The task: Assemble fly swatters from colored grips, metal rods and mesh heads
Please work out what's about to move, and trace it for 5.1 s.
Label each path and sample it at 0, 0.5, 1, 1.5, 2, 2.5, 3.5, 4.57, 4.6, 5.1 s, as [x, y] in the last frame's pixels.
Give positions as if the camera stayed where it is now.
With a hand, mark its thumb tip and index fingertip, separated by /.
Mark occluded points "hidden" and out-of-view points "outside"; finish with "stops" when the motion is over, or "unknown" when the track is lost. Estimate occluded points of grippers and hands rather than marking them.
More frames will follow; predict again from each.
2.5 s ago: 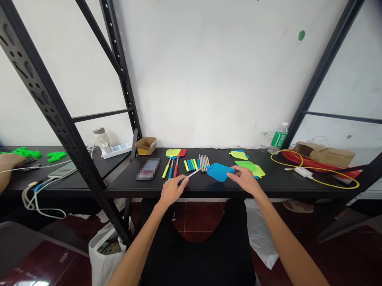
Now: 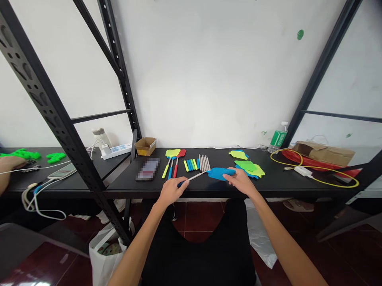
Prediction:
right hand: [224, 175]/[225, 177] [224, 175]/[223, 176] [225, 173]/[224, 173] [227, 174]/[224, 173] [231, 171]/[228, 161] [235, 168]/[231, 166] stops

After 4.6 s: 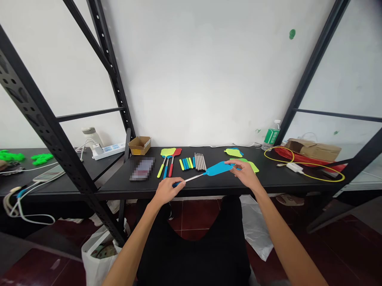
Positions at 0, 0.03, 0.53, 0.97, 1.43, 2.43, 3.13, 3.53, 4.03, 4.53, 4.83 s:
right hand: [229, 167]/[226, 164] [228, 166]/[226, 165] [228, 167]/[227, 167] [232, 164]/[227, 157] [231, 165]/[227, 164] [230, 165]/[229, 171] [231, 165]/[227, 163] [231, 166]/[227, 163] [230, 166]/[227, 163] [232, 165]/[227, 158] [231, 165]/[227, 163]

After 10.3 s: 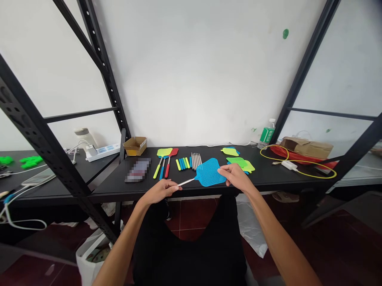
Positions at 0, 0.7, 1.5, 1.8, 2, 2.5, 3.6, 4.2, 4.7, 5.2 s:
blue mesh swatter head: [210, 172] [210, 159] [173, 153] [178, 154] [174, 153] [157, 155] [169, 153] stops
metal rod with blue grip: [180, 184] [184, 171] [165, 168] [168, 168] [164, 167] [159, 169] [165, 166] stops
left hand: [179, 187]/[181, 192] [172, 176]/[177, 173] [168, 175]/[169, 170] [166, 174]/[170, 168] [164, 172]/[167, 165] [164, 174]/[167, 171] [170, 179]/[173, 178] stops
right hand: [218, 170]/[225, 179] [229, 160]/[225, 161] [222, 166]/[218, 168] [222, 166]/[217, 169] [221, 166]/[217, 170] [221, 166]/[217, 170] [213, 175]/[210, 172] [205, 172]/[203, 169] [206, 172]/[205, 170] [206, 172]/[205, 172]

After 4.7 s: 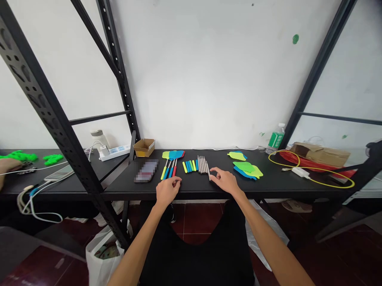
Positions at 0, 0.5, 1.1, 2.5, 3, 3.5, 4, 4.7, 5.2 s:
bare metal rod: [208, 168] [210, 170] [211, 170] [225, 166] [226, 172] [229, 172] [230, 172] [229, 171] [225, 172]
yellow-green grip: [184, 168] [184, 168] [184, 168] [184, 168] [184, 168] [186, 167] [183, 170] [185, 179] [186, 182]
left hand: [179, 181]/[181, 181] [179, 182]/[181, 181] [178, 182]/[181, 181] [180, 182]/[181, 181] [187, 178]/[187, 169] [189, 179]/[189, 170] [187, 178]/[188, 175] [180, 181]/[186, 175] [185, 184]/[186, 183]
right hand: [212, 176]/[212, 174] [212, 175]/[212, 176] [212, 175]/[217, 178] [222, 165]/[220, 167] [222, 170]/[219, 171] [226, 170]/[222, 170] [226, 170]/[222, 170] [232, 168]/[223, 169] [232, 167]/[225, 170]

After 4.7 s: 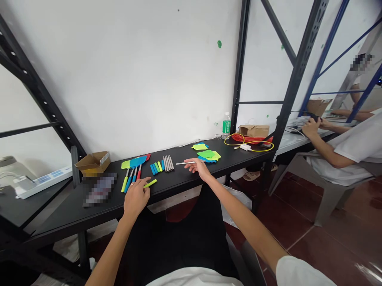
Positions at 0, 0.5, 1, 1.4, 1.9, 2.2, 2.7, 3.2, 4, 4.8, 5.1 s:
bare metal rod: [190, 162] [186, 164] [181, 170] [179, 169] [179, 169] [178, 171] [176, 171] [173, 177] [169, 177] stops
left hand: [144, 188]/[150, 180] [150, 189]/[152, 188] [156, 186]/[153, 188] [155, 185]/[151, 191] [154, 185]/[151, 193] [154, 186]/[151, 193] [154, 186]/[151, 193] [155, 185]/[152, 191] [155, 186]/[152, 191] [157, 186]/[153, 188] [155, 186]/[157, 183]
right hand: [193, 159]/[185, 163] [192, 158]/[187, 162] [189, 161]/[188, 164] [189, 161]/[189, 163] [191, 160]/[187, 163] [191, 161]/[187, 165] [190, 165]/[186, 165] [186, 168]/[182, 169] [184, 169]/[180, 170] stops

